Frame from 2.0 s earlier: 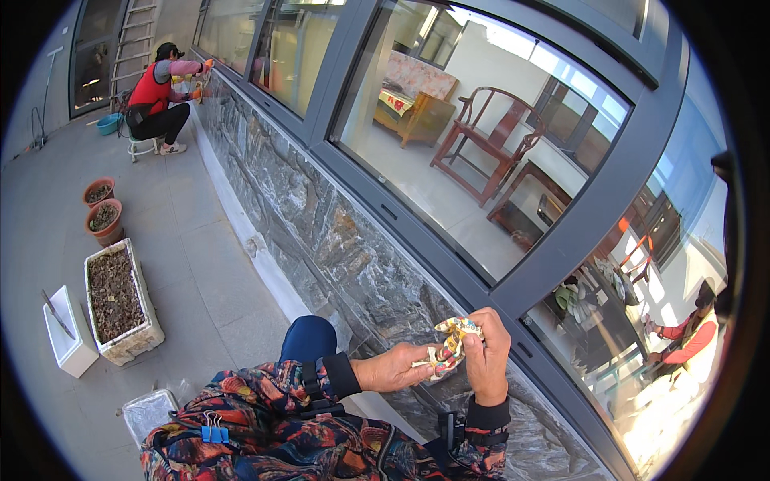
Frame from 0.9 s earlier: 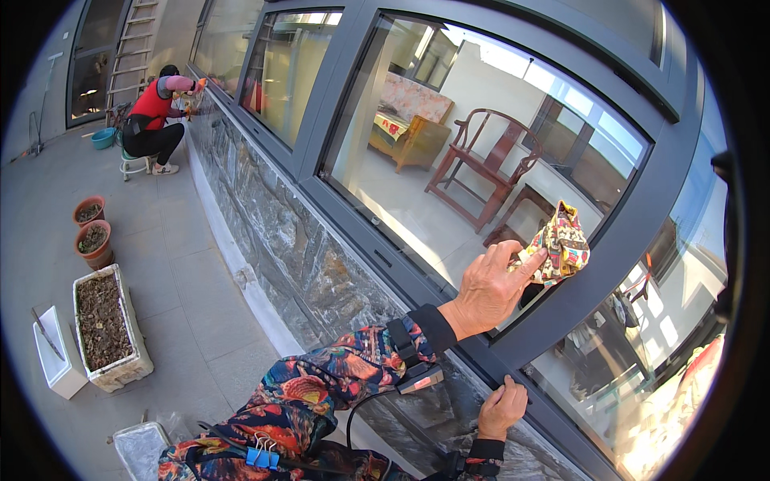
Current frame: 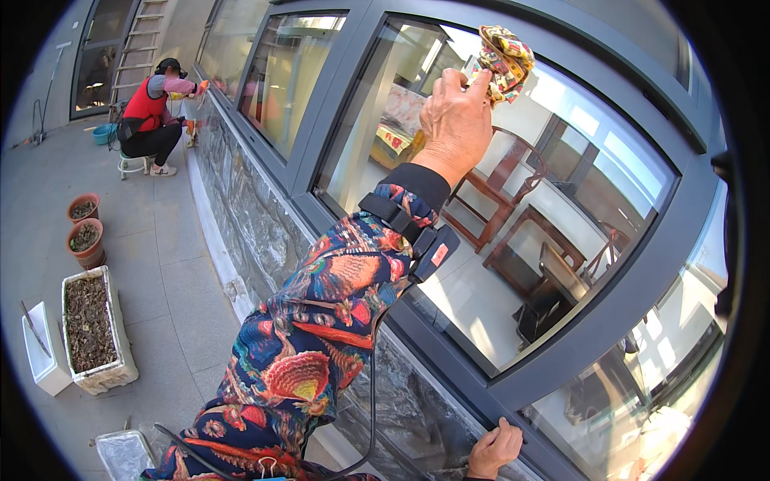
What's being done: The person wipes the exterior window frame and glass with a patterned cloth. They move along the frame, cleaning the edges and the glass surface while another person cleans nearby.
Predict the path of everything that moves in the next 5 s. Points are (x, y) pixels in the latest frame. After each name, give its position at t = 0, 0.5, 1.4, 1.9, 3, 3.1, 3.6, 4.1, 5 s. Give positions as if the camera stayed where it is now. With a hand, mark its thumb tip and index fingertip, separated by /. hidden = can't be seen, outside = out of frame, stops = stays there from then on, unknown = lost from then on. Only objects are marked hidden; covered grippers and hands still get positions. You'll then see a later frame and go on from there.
colorful patterned cloth: (502, 64) (392, 24) (326, 161) (316, 194) (481, 400) (482, 394) (637, 163) (631, 192) (459, 370)
left hand: (484, 104)/(488, 77) (386, 49)/(383, 34) (331, 193)/(323, 169) (319, 218)/(316, 211) (456, 435)/(468, 401) (454, 429)/(472, 394) (606, 212)/(621, 174) (600, 247)/(620, 205) (427, 398)/(457, 378)

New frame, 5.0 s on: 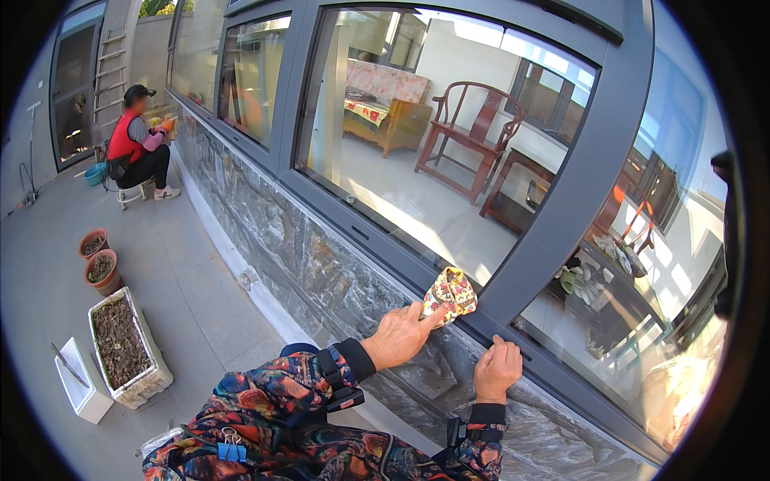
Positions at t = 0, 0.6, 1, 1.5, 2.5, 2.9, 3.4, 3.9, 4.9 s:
colorful patterned cloth: (450, 296) (489, 114) (405, 30) (398, 32) (411, 38) (409, 58) (409, 34) (400, 27) (407, 72)
left hand: (427, 329)/(448, 303) (468, 162)/(475, 124) (409, 62)/(403, 41) (405, 63)/(403, 42) (413, 72)/(414, 48) (399, 83)/(401, 60) (404, 65)/(403, 41) (396, 61)/(396, 39) (394, 102)/(401, 74)

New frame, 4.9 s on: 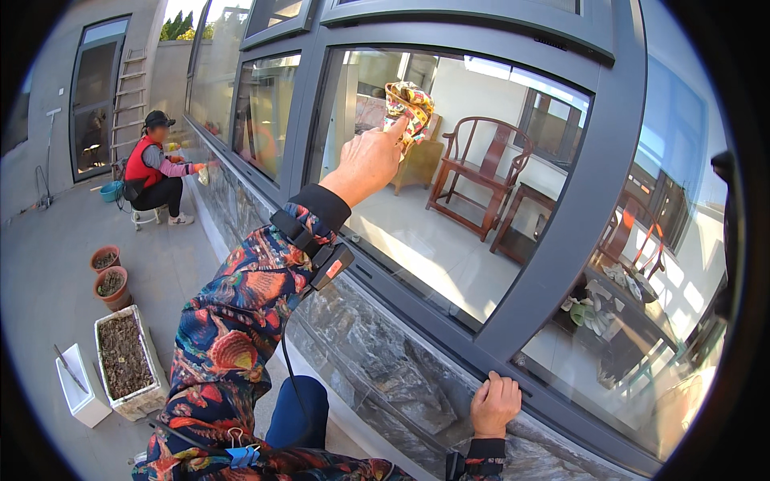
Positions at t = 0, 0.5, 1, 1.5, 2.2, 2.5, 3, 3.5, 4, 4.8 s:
colorful patterned cloth: (408, 112) (434, 164) (456, 97) (458, 101) (496, 277) (409, 249) (351, 119) (452, 203) (317, 174) (320, 131)
left hand: (395, 143)/(402, 114) (421, 207)/(427, 173) (456, 150)/(458, 117) (443, 143)/(446, 113) (472, 318)/(484, 283) (401, 288)/(400, 255) (367, 144)/(357, 129) (430, 237)/(441, 205) (326, 199)/(317, 179) (326, 157)/(320, 140)
right hand: (488, 384)/(492, 374) (492, 382)/(495, 374) (493, 383)/(495, 375) (494, 384)/(495, 376) (500, 386)/(501, 375) (504, 387)/(505, 378) (503, 387)/(503, 379) (502, 385)/(503, 376) (509, 389)/(510, 381) (506, 390)/(507, 381)

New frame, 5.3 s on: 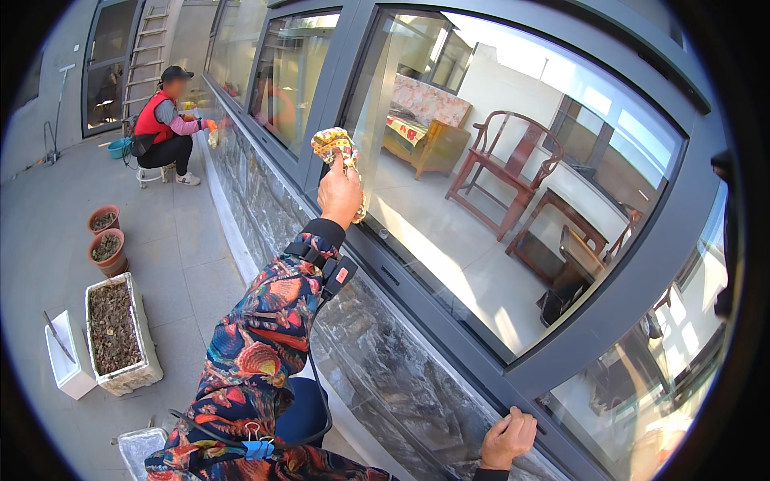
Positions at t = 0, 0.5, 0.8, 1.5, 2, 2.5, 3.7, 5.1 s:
colorful patterned cloth: (337, 154) (397, 51) (392, 22) (339, 154) (340, 198) (512, 278) (650, 120) (441, 362)
left hand: (354, 172)/(340, 150) (405, 85)/(396, 61) (398, 45)/(393, 30) (349, 181)/(340, 159) (353, 218)/(340, 194) (483, 310)/(501, 279) (634, 173)/(637, 130) (415, 396)/(432, 368)

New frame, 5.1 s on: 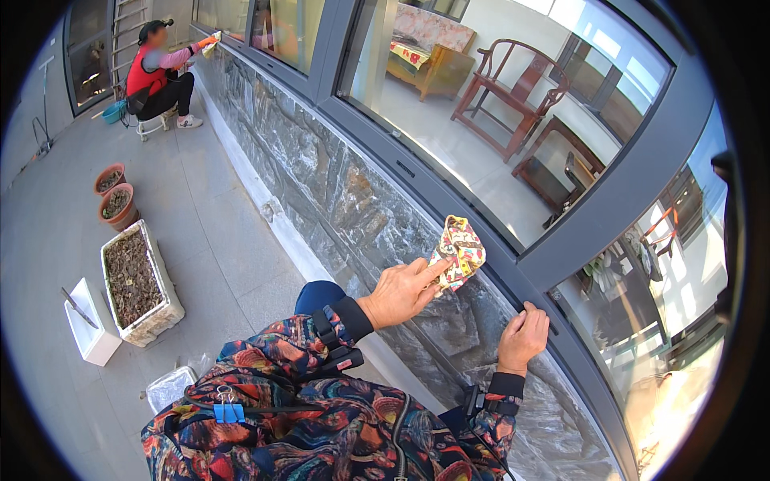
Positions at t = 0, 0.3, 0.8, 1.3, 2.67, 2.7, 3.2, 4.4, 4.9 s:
colorful patterned cloth: (457, 254) (456, 265) (455, 274) (491, 301) (436, 154) (431, 150) (356, 98) (503, 225) (542, 249)
left hand: (434, 290)/(449, 259) (432, 300)/(446, 269) (441, 311)/(436, 273) (458, 356)/(473, 319) (407, 347)/(409, 339) (407, 347)/(409, 339) (408, 346)/(409, 340) (397, 335)/(397, 327) (394, 337)/(394, 328)
right hand: (524, 315)/(526, 304) (449, 318)/(461, 297) (428, 326)/(458, 296) (465, 340)/(491, 316) (469, 198)/(456, 162) (462, 192)/(449, 157) (380, 124)/(373, 101) (526, 282)/(520, 234) (553, 306)/(557, 263)

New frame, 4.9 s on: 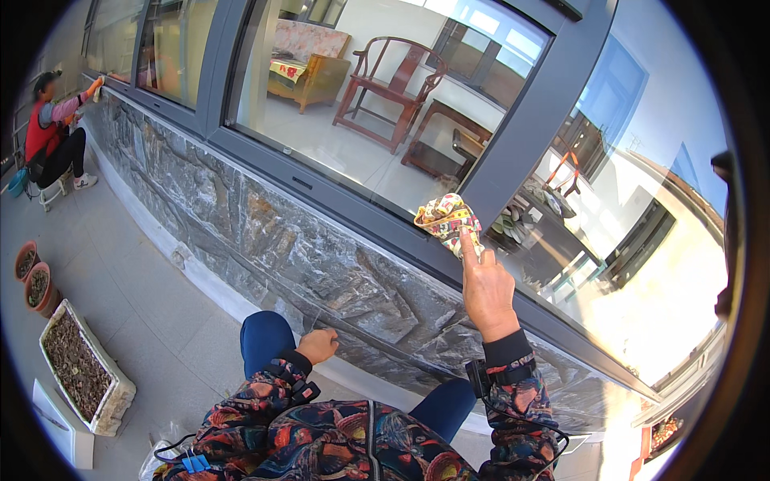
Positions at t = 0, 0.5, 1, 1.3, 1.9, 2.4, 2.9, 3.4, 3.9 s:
colorful patterned cloth: (449, 221) (480, 174) (534, 118) (503, 159) (582, 40) (542, 101) (460, 212) (493, 201) (506, 295)
left hand: (336, 344)/(333, 336) (335, 345)/(332, 337) (334, 347)/(332, 339) (335, 347)/(333, 340) (336, 348)/(332, 340) (335, 347)/(332, 340) (333, 348)/(331, 341) (336, 347)/(334, 342) (359, 282)/(442, 288)
right hand: (475, 267)/(466, 229) (497, 222)/(497, 185) (538, 175)/(547, 137) (518, 201)/(520, 162) (581, 80)/(590, 58) (539, 151)/(554, 113) (474, 251)/(470, 220) (496, 251)/(502, 214) (494, 327)/(514, 302)

